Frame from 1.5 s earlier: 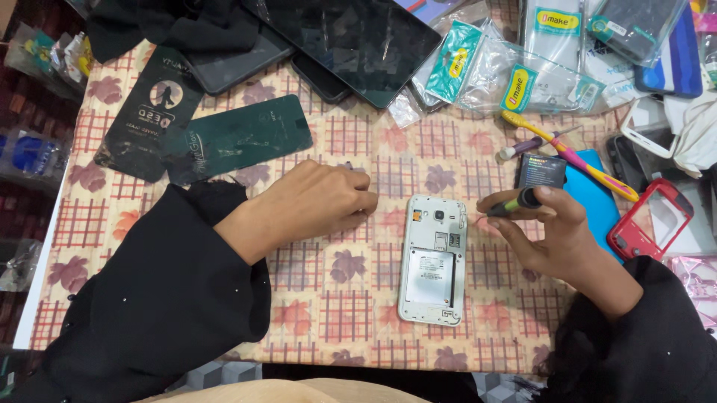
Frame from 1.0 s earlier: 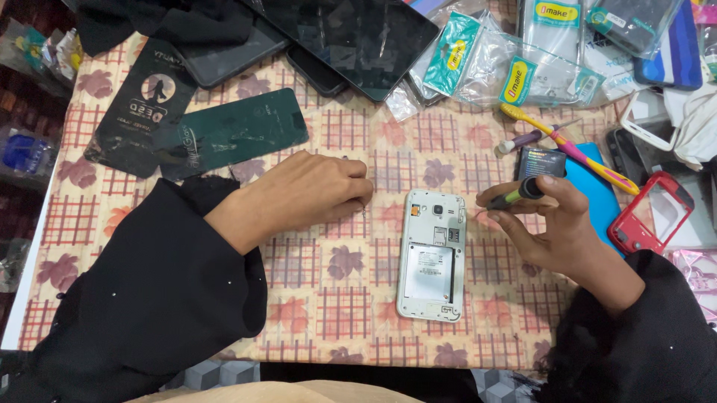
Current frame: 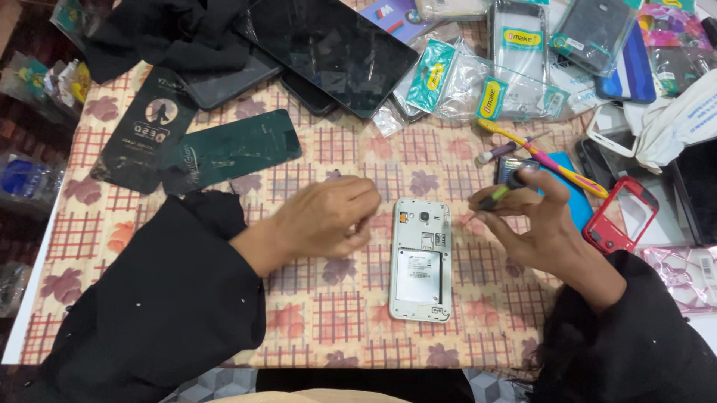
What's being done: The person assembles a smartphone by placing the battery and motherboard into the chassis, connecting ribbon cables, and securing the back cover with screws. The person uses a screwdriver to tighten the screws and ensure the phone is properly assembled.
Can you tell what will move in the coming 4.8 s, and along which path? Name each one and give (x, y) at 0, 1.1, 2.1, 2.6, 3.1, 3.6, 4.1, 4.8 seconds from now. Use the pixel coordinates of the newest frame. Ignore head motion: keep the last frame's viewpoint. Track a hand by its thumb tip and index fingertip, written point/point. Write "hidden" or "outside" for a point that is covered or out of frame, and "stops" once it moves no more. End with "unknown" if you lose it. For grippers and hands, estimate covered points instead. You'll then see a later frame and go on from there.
green and black screwdriver: (499, 195) (518, 293) (490, 335) (481, 350) (462, 342) (466, 354) (462, 342) (470, 355)
left hand: (364, 220)/(361, 213) (415, 286)/(411, 265) (409, 252)/(400, 226) (407, 252)/(402, 229) (384, 213)/(385, 207) (343, 230)/(349, 224) (345, 230)/(341, 227) (359, 220)/(369, 205)
right hand: (483, 215)/(519, 175) (553, 298)/(491, 293) (525, 351)/(462, 330) (534, 358)/(455, 344) (497, 354)/(437, 334) (510, 365)/(448, 343) (502, 359)/(440, 332) (511, 363)/(449, 336)

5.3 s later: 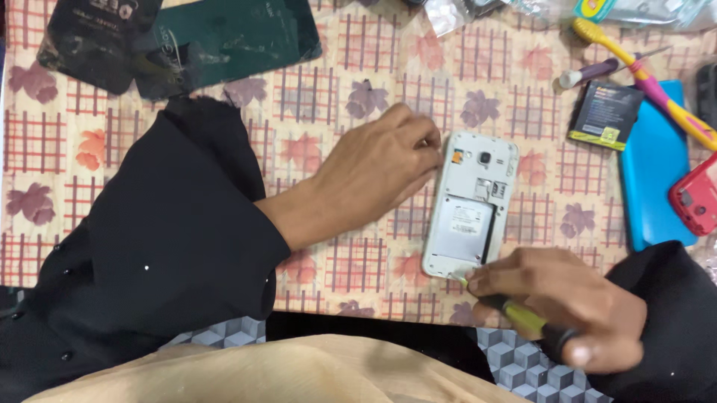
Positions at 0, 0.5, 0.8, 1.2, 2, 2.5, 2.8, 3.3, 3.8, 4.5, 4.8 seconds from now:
green and black screwdriver: (516, 313) (513, 308) (516, 310) (520, 324) (605, 310) (589, 317) (583, 313) (556, 319) (546, 328) (555, 323) (547, 309)
white smartphone with open back: (470, 207) (475, 212) (479, 216) (475, 206) (458, 196) stops
left hand: (431, 172)/(433, 158) (424, 165)/(439, 158) (449, 181)/(460, 156) (457, 231)/(453, 224) (468, 262)/(464, 247) (466, 267)/(460, 254) (470, 259)/(471, 239) (471, 245)/(472, 229) (476, 228)/(477, 214) (376, 158)/(374, 155) (371, 169)/(368, 159)
right hand: (570, 345)/(484, 289) (572, 334)/(480, 290) (568, 339)/(487, 285) (580, 361)/(475, 295) (547, 312)/(559, 279) (522, 302)/(540, 287) (528, 296)/(546, 292) (624, 347)/(516, 296) (597, 356)/(504, 299) (592, 334)/(518, 306) (565, 329)/(524, 279)

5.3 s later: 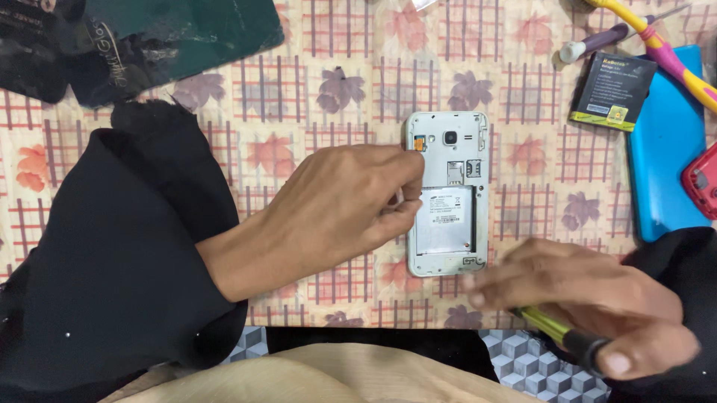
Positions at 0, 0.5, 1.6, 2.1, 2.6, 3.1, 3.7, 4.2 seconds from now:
green and black screwdriver: (542, 322) (539, 323) (582, 328) (579, 328) (559, 321) (531, 316) (508, 326) (499, 313)
left hand: (405, 206)/(401, 195) (429, 239)/(439, 220) (449, 297)/(469, 265) (449, 295)/(471, 263) (463, 254)/(467, 220) (465, 222)/(464, 186) (387, 134)/(389, 128) (351, 150)/(360, 150)
right hand: (603, 352)/(508, 308) (598, 348)/(504, 299) (530, 330)/(534, 294) (537, 330)/(528, 292) (536, 324)/(510, 280) (581, 336)/(493, 283) (566, 355)/(473, 286) (555, 342)/(456, 292)

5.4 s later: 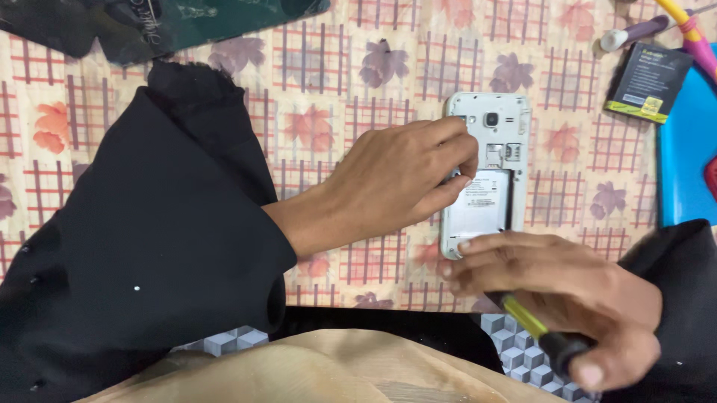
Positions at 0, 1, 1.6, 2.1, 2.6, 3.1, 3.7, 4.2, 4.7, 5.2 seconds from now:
green and black screwdriver: (521, 316) (512, 314) (521, 314) (525, 278) (639, 270) (622, 268) (611, 284) (626, 291) (618, 293) (586, 299)
left hand: (467, 180)/(458, 170) (460, 184)/(453, 174) (465, 182)/(456, 173) (468, 204)/(464, 193) (475, 211)/(486, 183) (472, 216)/(484, 183) (470, 216)/(487, 181) (472, 183)/(479, 150) (460, 177)/(470, 147) (461, 164)/(472, 141)
right hand: (566, 359)/(477, 277) (556, 341)/(480, 273) (576, 338)/(502, 285) (572, 309)/(488, 274) (576, 293)/(582, 249) (565, 290)/(568, 250) (546, 279)/(558, 250) (553, 288)/(576, 263) (540, 284)/(558, 263) (619, 315)/(541, 264)

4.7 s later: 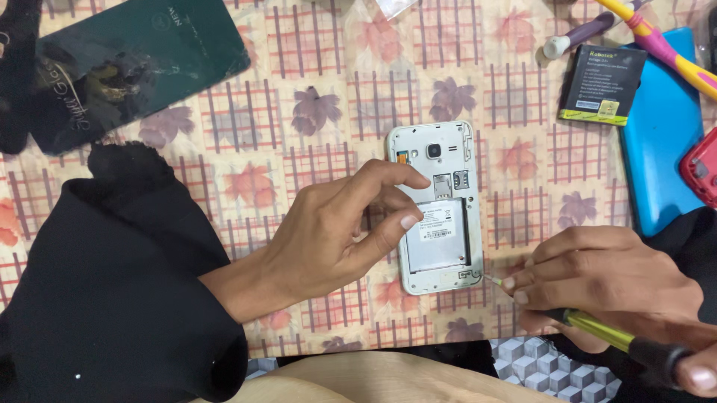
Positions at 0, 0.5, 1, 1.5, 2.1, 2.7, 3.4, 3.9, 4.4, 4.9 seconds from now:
green and black screwdriver: (585, 322) (559, 326) (569, 302) (568, 283) (585, 301) (576, 342) (612, 349) (611, 353) (619, 357) (596, 162)
left hand: (410, 217)/(416, 185) (406, 205)/(416, 180) (306, 101)/(310, 87) (278, 99)/(304, 77) (358, 144)/(348, 137) (421, 238)/(417, 220) (446, 316)/(452, 301) (443, 315)/(453, 301) (448, 310)/(455, 273) (417, 231)/(421, 209)
right hand: (508, 316)/(522, 293) (589, 346)/(515, 288) (573, 304)/(524, 279) (547, 302)/(518, 280) (564, 301)/(539, 263) (531, 339)/(526, 301) (555, 363)/(575, 319) (554, 366)/(574, 325) (669, 353)/(654, 345) (556, 168)/outside

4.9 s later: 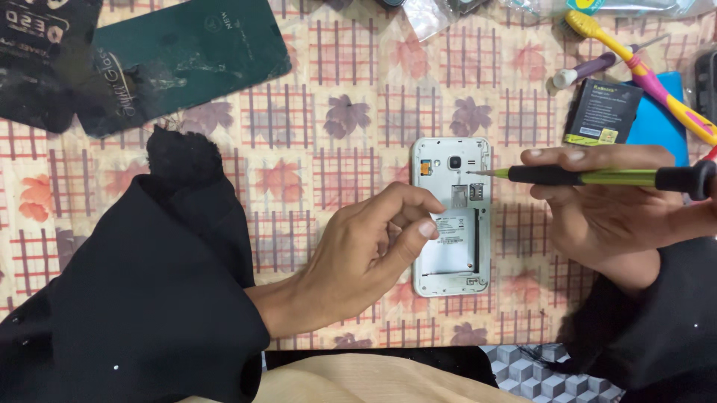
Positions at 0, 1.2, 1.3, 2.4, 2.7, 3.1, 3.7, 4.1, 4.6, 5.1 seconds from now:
green and black screwdriver: (592, 177) (551, 155) (543, 173) (545, 145) (542, 158) (542, 169) (569, 232) (567, 243) (573, 251) (551, 284)
left hand: (431, 228)/(435, 209) (350, 115)/(352, 103) (349, 112)/(345, 103) (421, 195)/(410, 179) (424, 200)/(418, 180) (419, 200)/(424, 178) (431, 217)/(423, 193) (434, 214)/(420, 184) stops
right hand: (554, 183)/outside (502, 182)/(600, 142) (505, 179)/(612, 152) (498, 176)/(613, 136) (498, 173)/(588, 142) (493, 176)/(595, 148) (501, 236)/(512, 219) (505, 243)/(506, 218) (499, 255)/(507, 225) (506, 284)/(499, 255)

